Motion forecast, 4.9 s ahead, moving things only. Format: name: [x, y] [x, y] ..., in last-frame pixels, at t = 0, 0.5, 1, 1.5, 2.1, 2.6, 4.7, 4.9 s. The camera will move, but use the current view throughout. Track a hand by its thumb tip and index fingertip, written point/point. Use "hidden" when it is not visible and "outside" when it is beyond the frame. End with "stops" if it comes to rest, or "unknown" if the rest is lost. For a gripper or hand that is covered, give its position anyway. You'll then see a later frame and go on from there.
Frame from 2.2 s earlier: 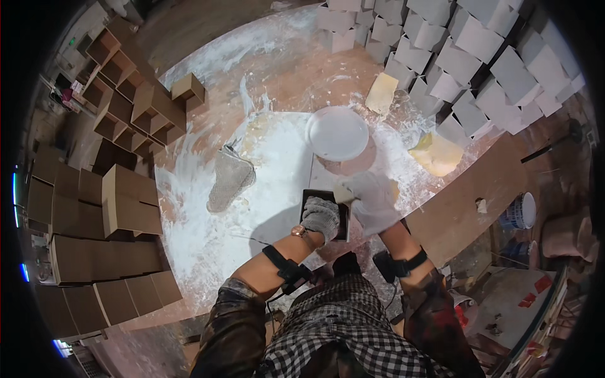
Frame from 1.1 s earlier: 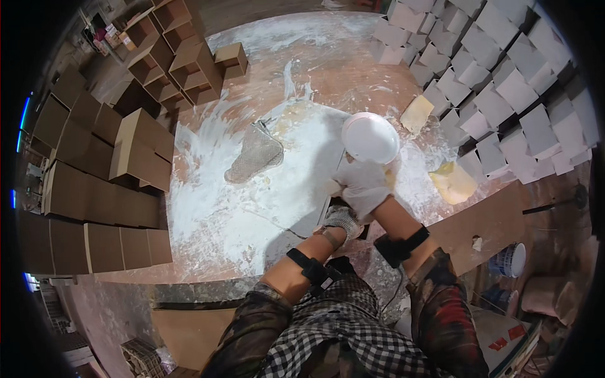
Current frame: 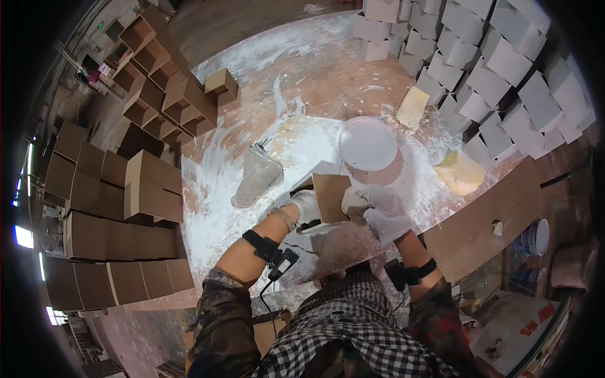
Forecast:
small open box, painted white: [323, 198] [328, 209] [335, 207] [326, 214] [325, 216] [333, 211] [318, 194] [324, 201]
paint-soaked beige sponge: [359, 202] [338, 192] [356, 190] [356, 204] [341, 233] [345, 242] [341, 204] [386, 206]
right hand: [363, 208]/[357, 198] [342, 200]/[335, 192] [355, 202]/[350, 193] [358, 207]/[351, 203] [342, 218]/[337, 211] [340, 239]/[332, 230] [350, 205]/[337, 199] [388, 224]/[379, 219]

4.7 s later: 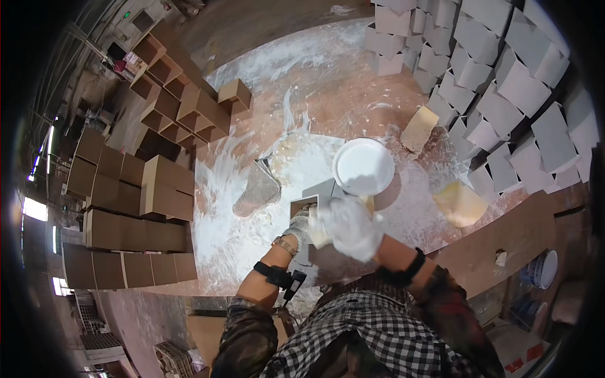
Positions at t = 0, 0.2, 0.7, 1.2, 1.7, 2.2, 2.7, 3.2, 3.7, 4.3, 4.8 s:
small open box, painted white: [316, 208] [320, 216] [315, 224] [294, 246] [311, 246] [311, 236] [312, 236] [310, 240] [306, 236] [313, 230] [314, 229]
paint-soaked beige sponge: [326, 226] [372, 232] [396, 211] stops
bright yellow sponge: [460, 204] [460, 204] [460, 204] [448, 195] [305, 217] [322, 274] [327, 283] [301, 233] [294, 243] [311, 219] [308, 206]
left hand: [323, 234]/[326, 224] [314, 235]/[316, 225] [307, 243]/[310, 233] [295, 251]/[296, 240] [309, 254]/[308, 239] [313, 251]/[312, 238] [311, 254]/[314, 242] [306, 228]/[316, 227] [313, 240]/[313, 232] [312, 228]/[318, 223] [315, 228]/[317, 224]
right hand: [332, 229]/[320, 223] [369, 251]/[360, 245] [407, 214]/[408, 194] [455, 198]/[464, 185] [321, 228]/[314, 197] [331, 286]/[326, 258] [332, 299]/[326, 276] [315, 245]/[303, 226] [304, 253]/[304, 233] [324, 228]/[316, 208] [323, 217]/[320, 194]

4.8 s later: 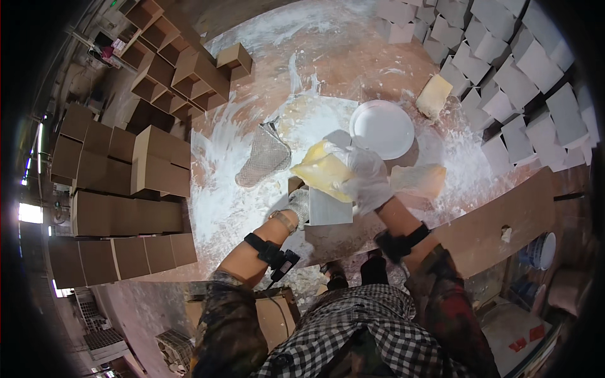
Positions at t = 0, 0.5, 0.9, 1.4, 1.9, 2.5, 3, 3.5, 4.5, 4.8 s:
small open box, painted white: [324, 200] [320, 215] [323, 207] [330, 204] [326, 195] [325, 201] [324, 199] [313, 191] [320, 98] outside
bright yellow sponge: [324, 171] [347, 204] [334, 188] [340, 177] [353, 221] [349, 238] [328, 207] [341, 240] [353, 222] [454, 163]
left hand: [326, 198]/[327, 194] [320, 202]/[324, 200] [323, 204]/[326, 201] [333, 198]/[335, 195] [326, 203]/[331, 197] [314, 208]/[321, 197] [322, 194]/[326, 191] [294, 179]/[305, 178] [288, 59]/[304, 61] outside
right hand: [340, 183]/[337, 158] [358, 214]/[363, 191] [341, 205]/[340, 188] [351, 189]/[351, 162] [364, 235]/[371, 211] [355, 257]/[354, 243] [333, 219]/[336, 205] [346, 228]/[348, 227] [370, 220]/[356, 207] [451, 182]/[464, 153]

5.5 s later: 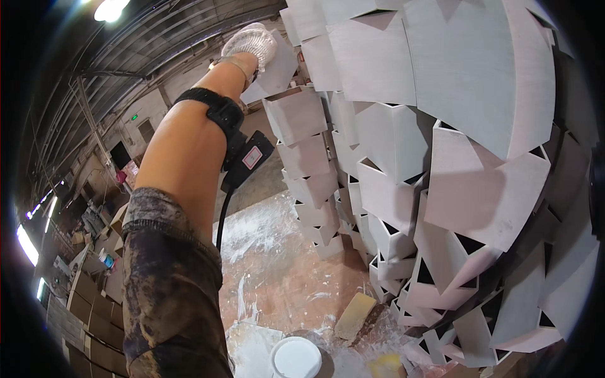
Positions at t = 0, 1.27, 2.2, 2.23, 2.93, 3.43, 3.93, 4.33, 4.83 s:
small open box, painted white: [271, 68] [286, 71] [278, 70] [278, 70] hidden hidden hidden hidden hidden
small open brown box: [148, 342] [148, 342] [148, 342] [148, 342] [148, 342] [148, 342] [148, 342] [150, 346] outside
left hand: [273, 40]/[262, 38] [278, 57]/[270, 37] [256, 73]/[238, 56] [258, 87]/[241, 68] outside/[235, 374] outside [151, 351]/[144, 350] [143, 344]/[145, 347] outside
right hand: [398, 376]/[401, 361] [387, 368]/[399, 350] [378, 374]/[402, 352] [380, 374]/[405, 353] outside outside outside outside outside

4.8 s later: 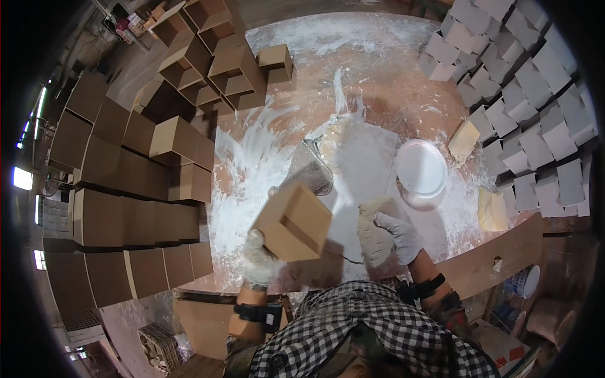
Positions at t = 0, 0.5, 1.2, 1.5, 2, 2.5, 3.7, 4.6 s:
small open brown box: [293, 222] [342, 236] [336, 237] [333, 238] [331, 234] [329, 232] [328, 229] [330, 227]
paint-soaked beige sponge: [377, 232] [378, 237] [363, 223] [346, 231] [354, 246] [349, 220] [345, 222] [339, 242]
left hand: [250, 232]/[264, 217] [326, 245]/[328, 232] [316, 239]/[320, 227] [307, 232]/[317, 219] [301, 221]/[312, 212] [298, 220]/[313, 211] [297, 217]/[308, 208] [296, 214]/[309, 208]
right hand: [378, 215]/[374, 206] [373, 232]/[370, 224] [354, 209]/[345, 207] [346, 239]/[334, 228] [366, 249]/[348, 247] [349, 220]/[345, 210] [349, 224]/[344, 219] [338, 243]/[331, 239]

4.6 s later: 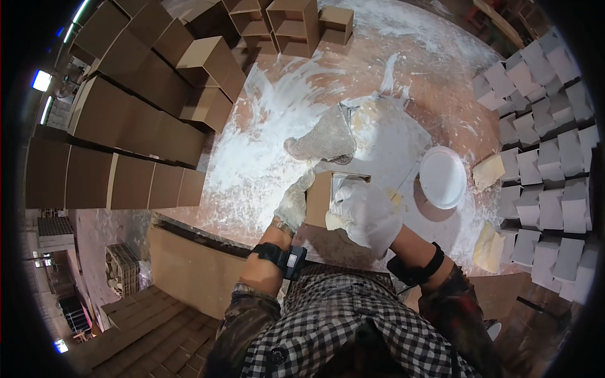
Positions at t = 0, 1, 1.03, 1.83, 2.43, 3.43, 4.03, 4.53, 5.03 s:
small open brown box: [335, 199] [337, 196] [339, 195] stops
paint-soaked beige sponge: [341, 215] [366, 224] [367, 224] [382, 208] [376, 200] [369, 214] [363, 216] [403, 206] [357, 181]
left hand: [306, 172]/[321, 172] [328, 224]/[329, 209] [328, 223]/[329, 207] [323, 179]/[334, 175] [322, 178]/[333, 174] [315, 179]/[325, 176] [320, 178]/[332, 175] [316, 179]/[327, 175] [318, 179]/[334, 174]
right hand: [342, 216]/[335, 210] [372, 227]/[369, 227] [373, 225]/[370, 227] [385, 209]/[384, 205] [378, 196]/[374, 192] [358, 201]/[360, 201] [366, 225]/[361, 210] [388, 217]/[389, 209] [354, 185]/[352, 182]

